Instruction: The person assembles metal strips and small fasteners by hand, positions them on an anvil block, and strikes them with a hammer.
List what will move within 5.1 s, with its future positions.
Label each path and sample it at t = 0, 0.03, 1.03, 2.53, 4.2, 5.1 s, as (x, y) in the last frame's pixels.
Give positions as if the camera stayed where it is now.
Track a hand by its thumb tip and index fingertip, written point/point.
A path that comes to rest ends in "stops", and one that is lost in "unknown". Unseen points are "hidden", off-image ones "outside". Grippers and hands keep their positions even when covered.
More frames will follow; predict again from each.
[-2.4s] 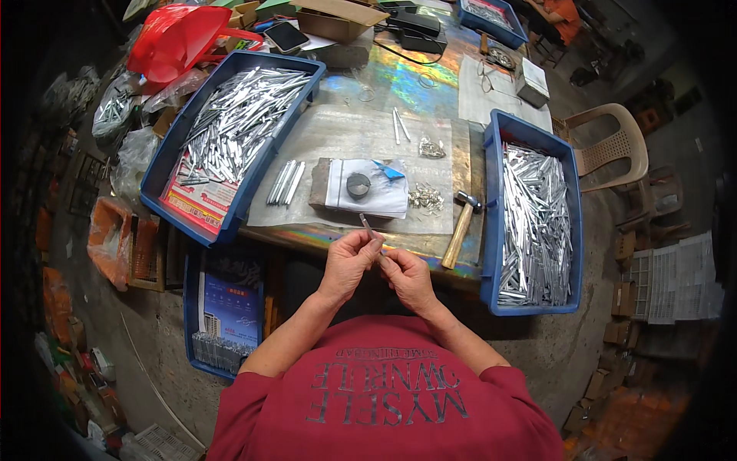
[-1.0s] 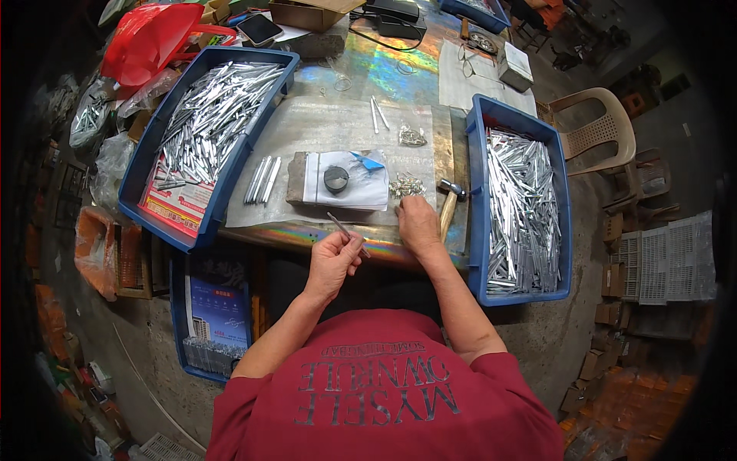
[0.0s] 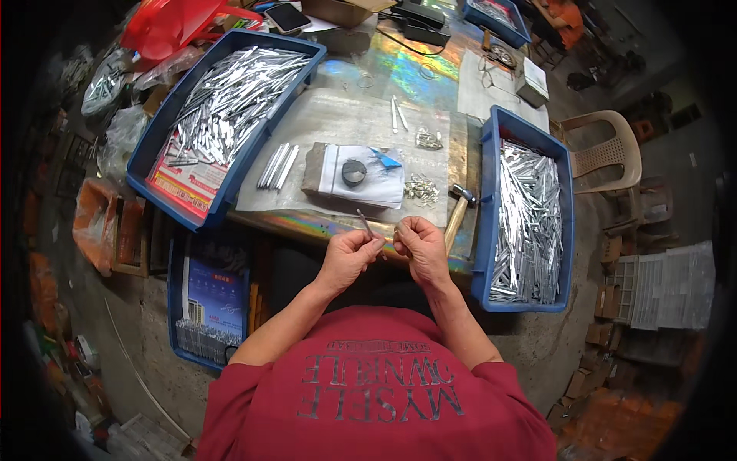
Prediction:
hinged silver metal strip assembly: (370, 232) (369, 231) (360, 226) (320, 195) (354, 167) (361, 179)
left hand: (380, 240)/(383, 242) (381, 241)/(384, 242) (372, 234)/(374, 239) (332, 189)/(338, 198) (354, 166)/(351, 167) (357, 170)/(354, 167)
right hand: (402, 223)/(399, 226) (401, 224)/(398, 228) (384, 237)/(383, 245) (375, 225)/(367, 223) (393, 196)/(388, 196) (420, 197)/(428, 181)

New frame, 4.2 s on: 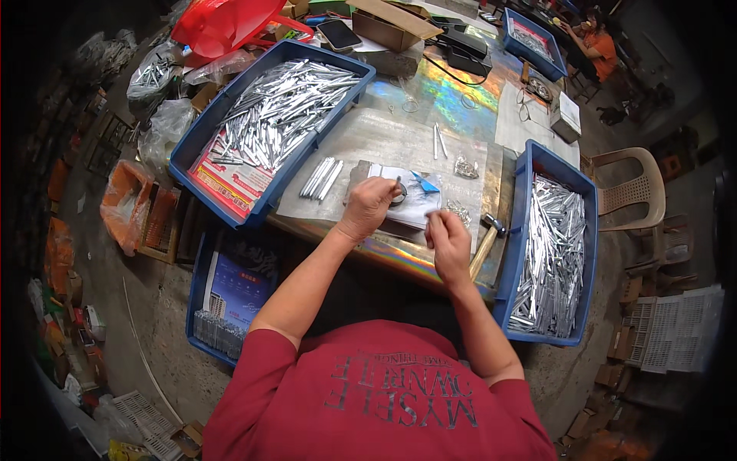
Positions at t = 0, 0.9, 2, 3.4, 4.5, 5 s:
wooden-handled hammer: (486, 243) (486, 243) (492, 177) (490, 237) stops
hinged silver metal strip assembly: (396, 188) (401, 200) (404, 202) (395, 194) (395, 192) (401, 200)
right hand: (430, 219)/(425, 218) (454, 223)/(463, 208) (473, 225)/(490, 185) (484, 250)/(485, 240) (479, 250)/(485, 240) (478, 250)/(484, 240)

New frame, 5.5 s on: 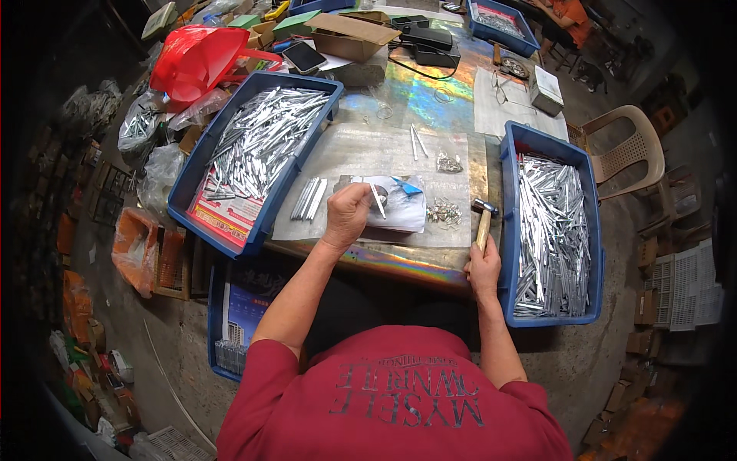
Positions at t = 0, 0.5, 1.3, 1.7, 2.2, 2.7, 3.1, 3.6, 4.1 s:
wooden-handled hammer: (484, 227) (482, 226) (483, 227) (429, 224) (398, 214) (399, 214) (418, 216) (488, 226) (486, 230)
hinged silver metal strip assembly: (377, 199) (372, 200) (376, 206) (369, 211) (371, 209) (370, 210) (351, 207) (343, 223) (344, 228)
left hand: (374, 191)/(375, 190) (368, 193)/(373, 192) (375, 197)/(377, 195) (369, 197)/(372, 193) (368, 197)/(372, 195) (368, 198)/(371, 196) (361, 195)/(362, 193) (358, 210)/(362, 213) (361, 216)/(364, 218)
right hand: (476, 244)/(481, 231) (474, 243)/(479, 232) (475, 244)/(475, 238) (433, 257)/(439, 234) (412, 242)/(415, 213) (416, 245)/(416, 217) (432, 246)/(435, 219) (485, 239)/(487, 225) (475, 251)/(494, 233)

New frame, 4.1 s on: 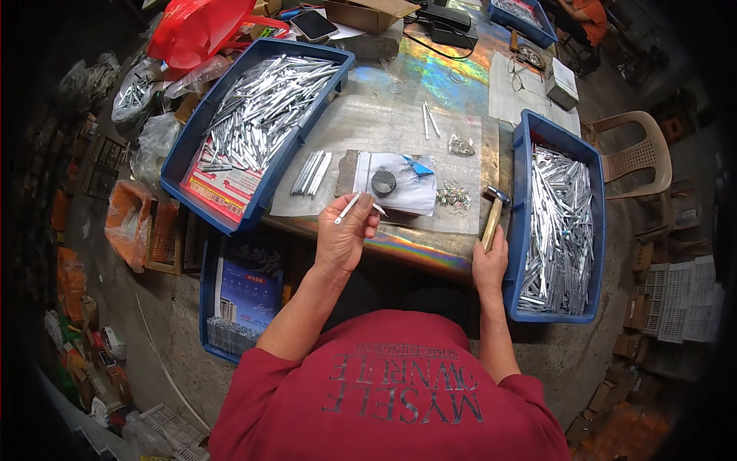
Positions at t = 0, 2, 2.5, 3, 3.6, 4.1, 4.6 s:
hinged silver metal strip assembly: (349, 207) hidden (357, 185) (357, 189) (357, 193) (363, 199) (370, 203)

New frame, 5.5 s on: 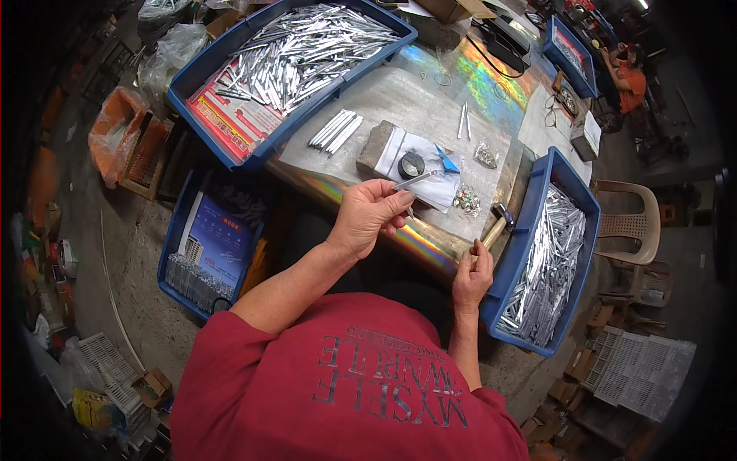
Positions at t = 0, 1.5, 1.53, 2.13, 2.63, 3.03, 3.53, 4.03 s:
hinged silver metal strip assembly: (411, 181) (436, 226) (436, 226) (435, 226) (428, 227) (424, 233) hidden hidden
left hand: (409, 192)/(406, 198) (425, 227)/(420, 234) (425, 228)/(420, 233) (423, 224)/(418, 233) (425, 236)/(417, 243) (412, 239)/(412, 234) (352, 157)/(346, 158) (338, 139)/(329, 142)
right hand: (469, 252)/(479, 240) (442, 226)/(436, 217) (442, 226)/(436, 217) (435, 225)/(437, 217) (430, 226)/(432, 225) (453, 219)/(438, 226) (449, 220)/(443, 209) (444, 236)/(436, 228)

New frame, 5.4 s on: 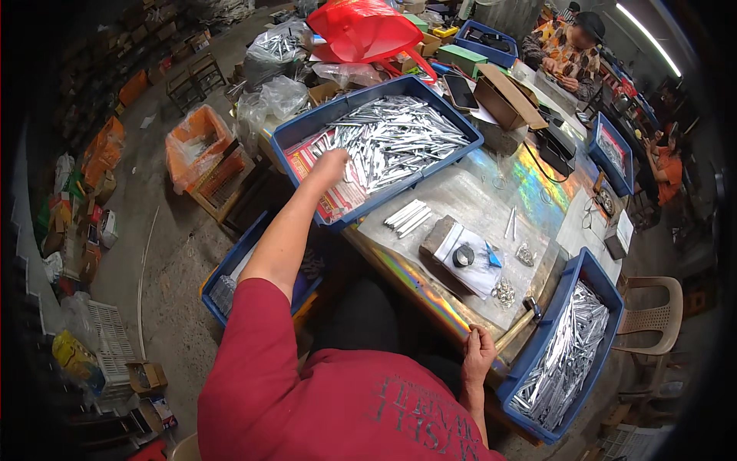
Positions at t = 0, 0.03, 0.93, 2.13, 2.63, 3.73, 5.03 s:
silver metal strip pair: hidden hidden (342, 180) (453, 319) (441, 298) (448, 309) (436, 299)
left hand: (343, 165)/(347, 164) (339, 162)/(341, 161) (346, 173)/(345, 172) (454, 314)/(455, 312) (448, 302)/(447, 307) (452, 320)/(453, 321) (442, 314)/(441, 314)
right hand: (475, 330)/(471, 325) (475, 330)/(471, 325) (469, 331)/(465, 327) (463, 327)/(456, 325) (490, 302)/(493, 302) (482, 313)/(477, 316) (449, 312)/(441, 320)

